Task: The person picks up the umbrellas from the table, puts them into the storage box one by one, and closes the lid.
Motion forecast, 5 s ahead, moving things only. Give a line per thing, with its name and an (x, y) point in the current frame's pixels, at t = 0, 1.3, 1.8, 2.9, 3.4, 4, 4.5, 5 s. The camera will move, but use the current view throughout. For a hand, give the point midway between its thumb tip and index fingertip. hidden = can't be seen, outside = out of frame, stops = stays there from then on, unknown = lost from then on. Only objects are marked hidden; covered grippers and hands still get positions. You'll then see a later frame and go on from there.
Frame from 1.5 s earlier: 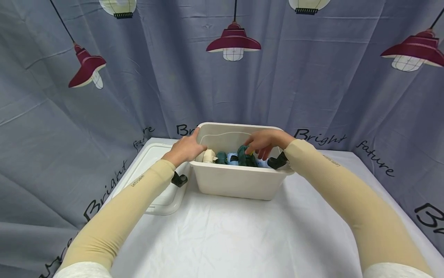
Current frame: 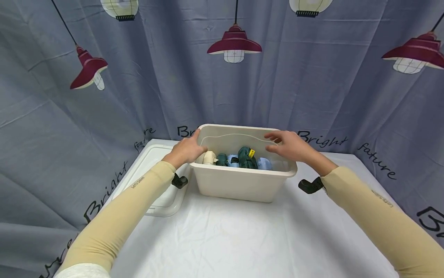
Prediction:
left hand: (209, 138) (209, 138) (209, 137) (191, 137) (183, 146) (177, 154) (175, 160) (176, 164)
right hand: (271, 143) (289, 147) stops

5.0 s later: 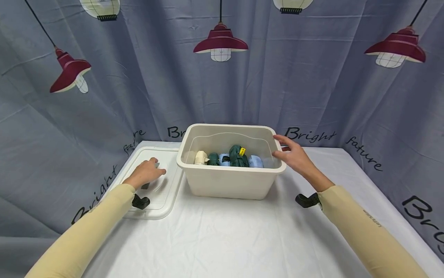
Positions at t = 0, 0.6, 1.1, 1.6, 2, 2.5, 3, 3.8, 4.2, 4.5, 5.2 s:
white plastic box lid with gray handle: (148, 178) (148, 178) (148, 178) (149, 178) (149, 178) (149, 178) (149, 178) (143, 168) (140, 158) (139, 153) (147, 135)
left hand: (166, 165) (163, 166) (160, 167) (159, 170) (157, 171) (157, 170) (156, 169) (151, 158) (148, 147) (146, 142) (157, 124)

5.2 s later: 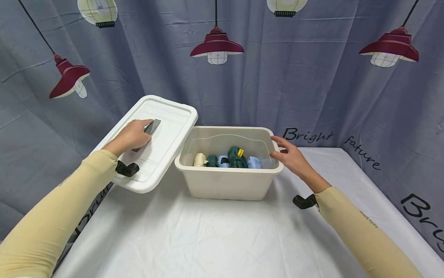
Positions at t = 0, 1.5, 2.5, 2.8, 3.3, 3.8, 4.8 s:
white plastic box lid with gray handle: (146, 138) (193, 132) (214, 141) (215, 143) (215, 145) stops
left hand: (155, 127) (203, 121) (225, 132) (225, 135) (226, 137) (230, 137) (194, 144)

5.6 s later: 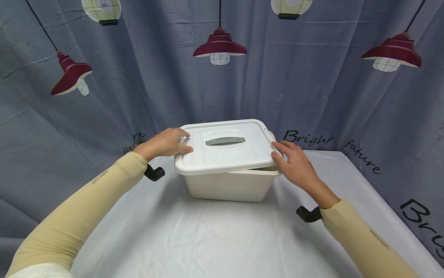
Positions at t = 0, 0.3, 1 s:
right hand: (279, 147) (280, 150) (281, 158)

